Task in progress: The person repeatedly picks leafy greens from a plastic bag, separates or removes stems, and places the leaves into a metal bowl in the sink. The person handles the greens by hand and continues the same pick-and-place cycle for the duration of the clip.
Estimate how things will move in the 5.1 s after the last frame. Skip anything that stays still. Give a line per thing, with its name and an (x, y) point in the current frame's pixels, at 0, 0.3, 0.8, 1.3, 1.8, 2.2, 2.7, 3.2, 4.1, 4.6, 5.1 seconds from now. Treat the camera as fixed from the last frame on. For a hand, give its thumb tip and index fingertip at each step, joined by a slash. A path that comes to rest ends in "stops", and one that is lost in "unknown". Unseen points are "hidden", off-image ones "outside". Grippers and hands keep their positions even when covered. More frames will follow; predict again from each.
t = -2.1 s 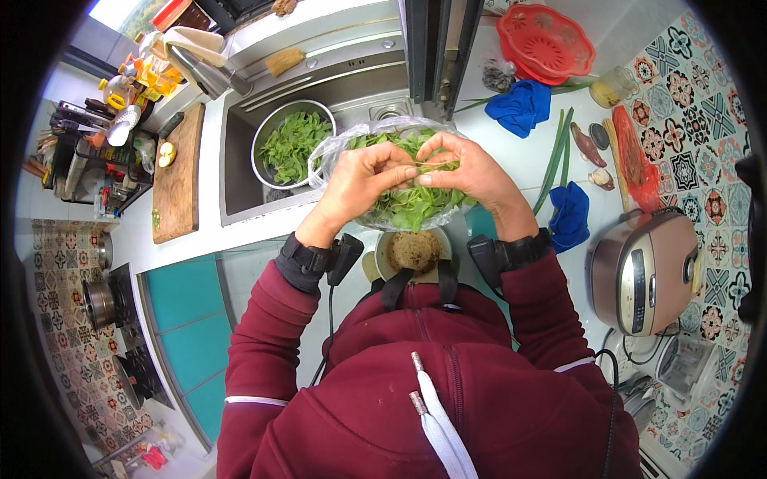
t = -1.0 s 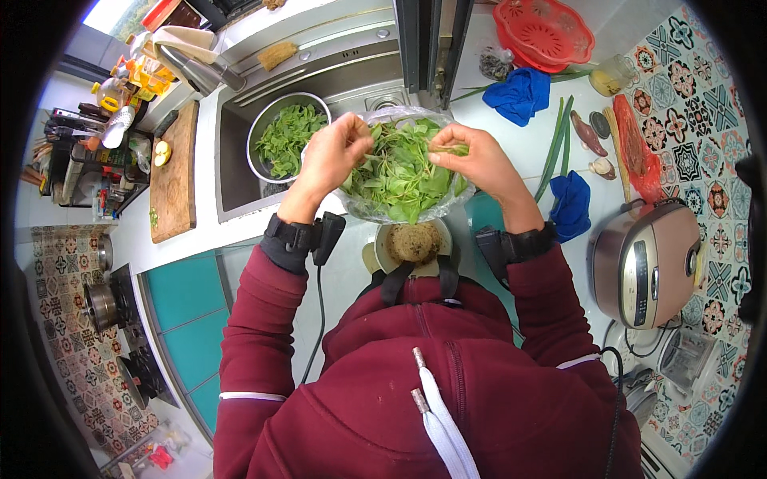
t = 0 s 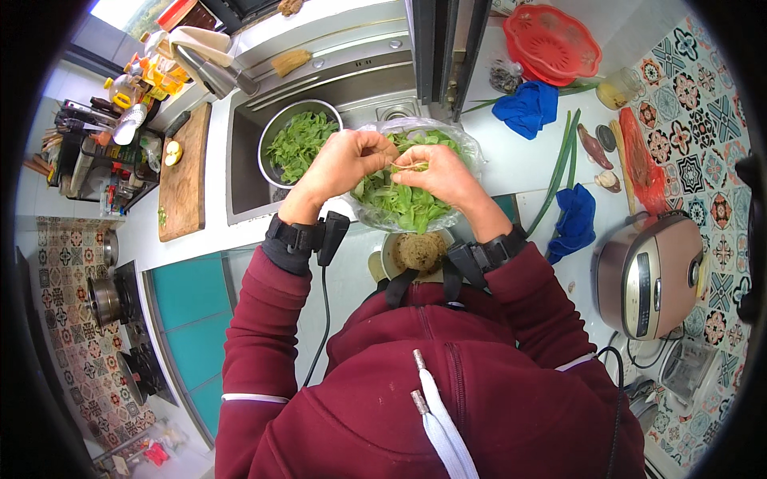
bunch of leafy greens: (413, 169) (418, 166) (442, 164) (438, 162) (438, 161) (440, 160) (444, 158) (455, 156) (418, 173) (431, 171) (473, 188)
left hand: (390, 163)/(393, 157) (388, 164)/(391, 157) (406, 190)/(405, 185) (414, 154)/(413, 154) (415, 141)/(413, 144) (414, 156)/(415, 154) (423, 173)/(418, 144) (428, 188)/(433, 180) (389, 171)/(392, 164) (405, 167)/(399, 169) (393, 165)/(393, 159)
right hand: (394, 178)/(396, 168) (401, 177)/(403, 169) (424, 174)/(421, 168) (421, 166)/(420, 169) (424, 160)/(423, 166) (425, 143)/(424, 151) (444, 128)/(437, 132) (460, 122)/(452, 124) (404, 185)/(404, 169) (418, 181)/(421, 171) (459, 188)/(458, 185)

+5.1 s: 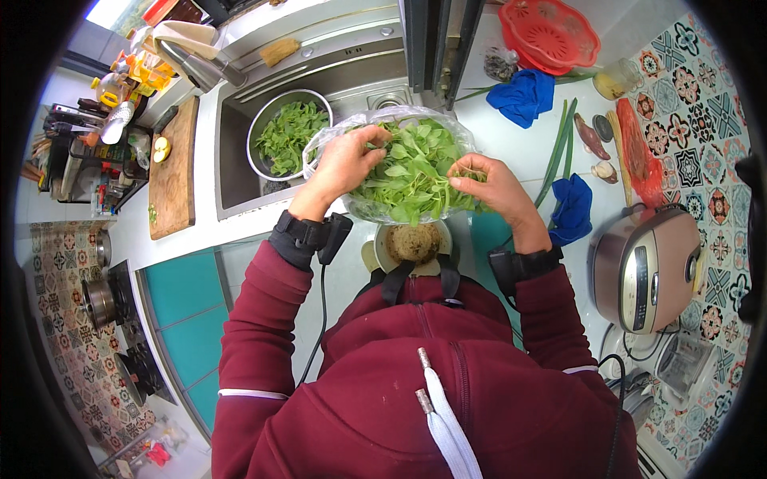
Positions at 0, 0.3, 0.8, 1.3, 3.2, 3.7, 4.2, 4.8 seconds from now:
bunch of leafy greens: (467, 178) (474, 172) (471, 167) (458, 162) (437, 148) (425, 147) (431, 147) (439, 159)
left hand: (384, 155)/(384, 149) (408, 167)/(407, 161) (418, 158)/(422, 147) (427, 155)/(422, 151) (416, 142)/(420, 143) (407, 136)/(411, 135) (409, 146)/(409, 135) (382, 136)/(379, 127)
right hand: (453, 179)/(451, 175) (461, 168)/(458, 164) (458, 163)/(455, 157) (444, 165)/(443, 153) (425, 164)/(421, 153) (408, 163)/(406, 153) (413, 163)/(412, 159) (425, 171)/(423, 167)

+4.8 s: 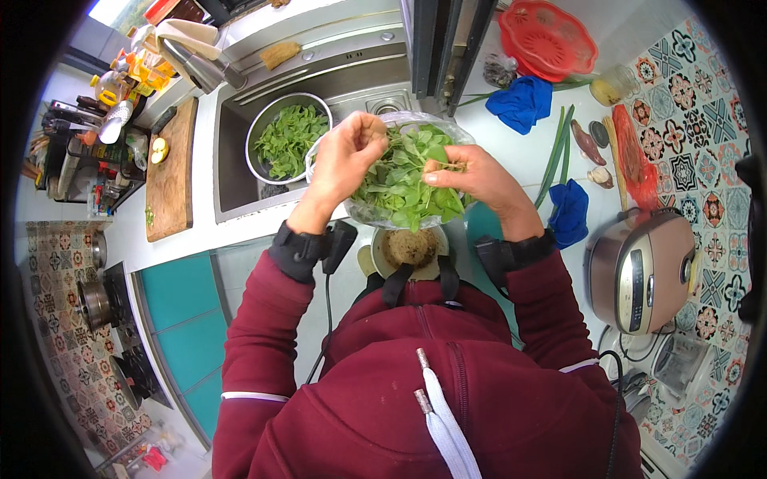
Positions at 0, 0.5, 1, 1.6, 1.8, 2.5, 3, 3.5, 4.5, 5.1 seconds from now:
bunch of leafy greens: (441, 165) (355, 89) (256, 144) hidden hidden hidden hidden hidden hidden hidden
bunch of leafy greens: hidden hidden hidden hidden hidden hidden (438, 151) (425, 147) (416, 149) (417, 153)
left hand: (385, 141)/(382, 132) (386, 262)/(386, 251) (394, 262)/(391, 260) (379, 251)/(386, 247) (368, 246)/(364, 254) (419, 163)/(417, 150) (403, 157)/(400, 147) (410, 155)/(409, 146) (413, 156)/(408, 145) (412, 152)/(402, 149)
right hand: (428, 177)/(425, 172) (330, 83)/(335, 78) (264, 104)/(262, 92) (472, 168)/(462, 157) (455, 181)/(448, 168) (454, 186)/(449, 176) (444, 159)/(449, 154) (437, 127)/(428, 127) (416, 160)/(415, 120) (419, 163)/(411, 143)

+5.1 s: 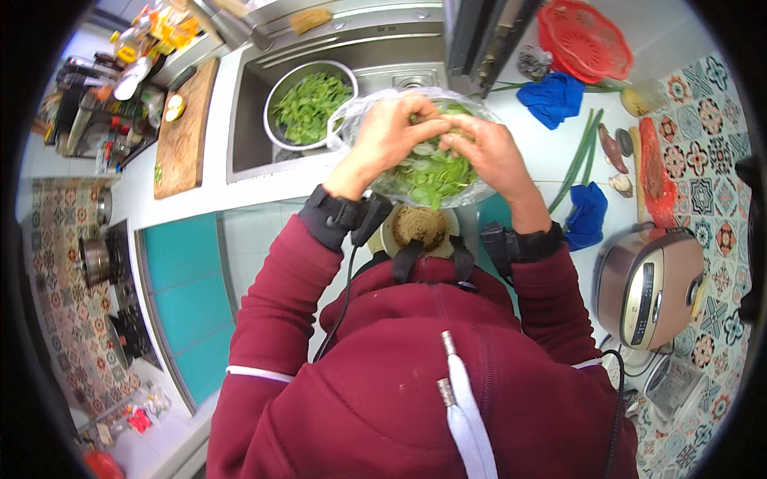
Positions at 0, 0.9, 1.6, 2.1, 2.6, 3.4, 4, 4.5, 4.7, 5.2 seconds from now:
bunch of leafy greens: (446, 129) (500, 154) (457, 135) (497, 145) (524, 168) (462, 139) (500, 142) (515, 173) (515, 175) (497, 155)
left hand: (442, 127)/(431, 123) (446, 147)/(452, 136) (434, 128)/(433, 124) (417, 170)/(417, 170) (452, 188)/(456, 180) (442, 132)/(443, 125) (442, 217)/(440, 214) (459, 188)/(463, 180) (457, 181)/(462, 172) (462, 137)/(461, 128)
right hand: (448, 140)/(441, 119) (493, 140)/(487, 132) (438, 138)/(450, 121) (480, 136)/(481, 127) (529, 132)/(515, 125) (438, 142)/(443, 129) (479, 138)/(478, 126) (512, 135)/(500, 134) (515, 138)/(502, 137) (482, 144)/(482, 134)

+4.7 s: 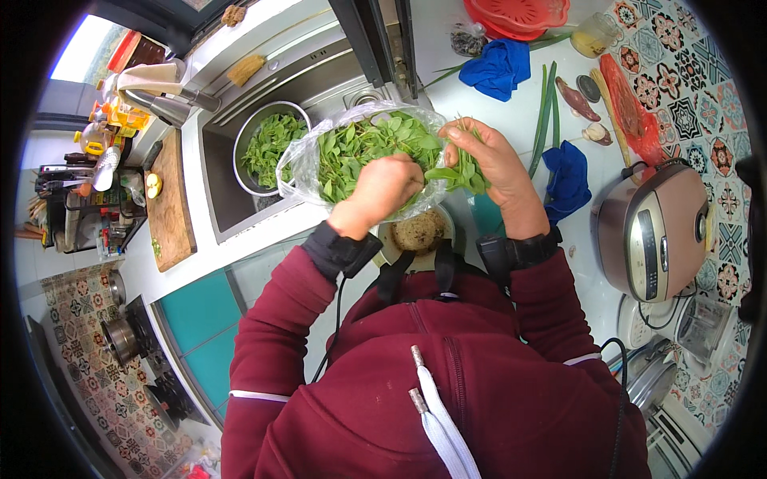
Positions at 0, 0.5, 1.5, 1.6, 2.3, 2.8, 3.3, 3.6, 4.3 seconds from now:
bunch of leafy greens: (464, 168) (439, 153) (390, 153) (389, 154) (409, 145) (393, 148) (395, 153) (399, 151) (402, 155)
left hand: (416, 187)/(418, 177) (399, 147)/(397, 138) (372, 159)/(371, 157) (370, 161)/(372, 157) (357, 141)/(362, 136) (365, 145)/(369, 145) (370, 165)/(370, 154) (362, 158)/(362, 150) (374, 153)/(379, 162)
right hand: (451, 131)/(440, 133) (421, 148)/(421, 137) (376, 156)/(382, 145) (377, 153)/(383, 147) (403, 144)/(405, 137) (384, 157)/(387, 145) (385, 162)/(389, 145) (387, 161)/(392, 148) (396, 162)/(397, 147)

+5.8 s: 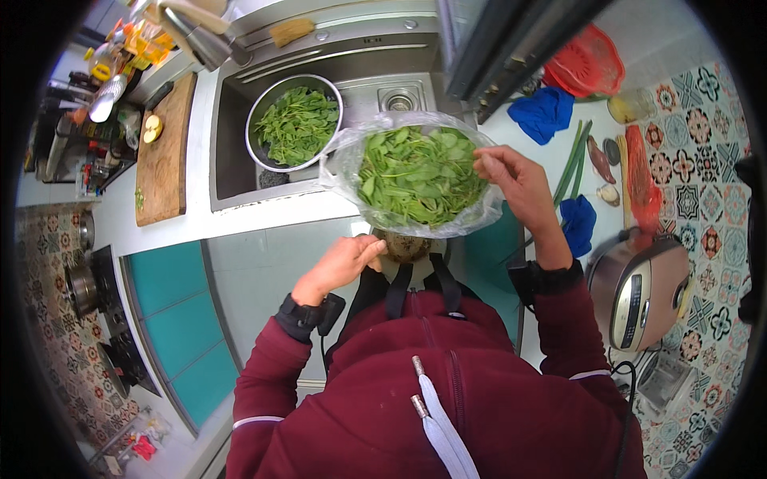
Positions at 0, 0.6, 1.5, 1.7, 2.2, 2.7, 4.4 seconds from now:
bunch of leafy greens: hidden hidden (422, 162) (429, 159) (445, 157) (435, 169) (448, 164)
left hand: (380, 249)/(382, 252) (418, 201)/(430, 182) (379, 157)/(383, 143) (399, 162)/(402, 148) (434, 154)/(438, 142) (392, 166)/(403, 156) (438, 152)/(438, 159)
right hand: (484, 159)/(477, 155) (477, 203)/(474, 191) (469, 197)/(465, 164) (464, 190)/(464, 150) (457, 169)/(460, 144) (459, 170)/(460, 145) (439, 175)/(446, 153)

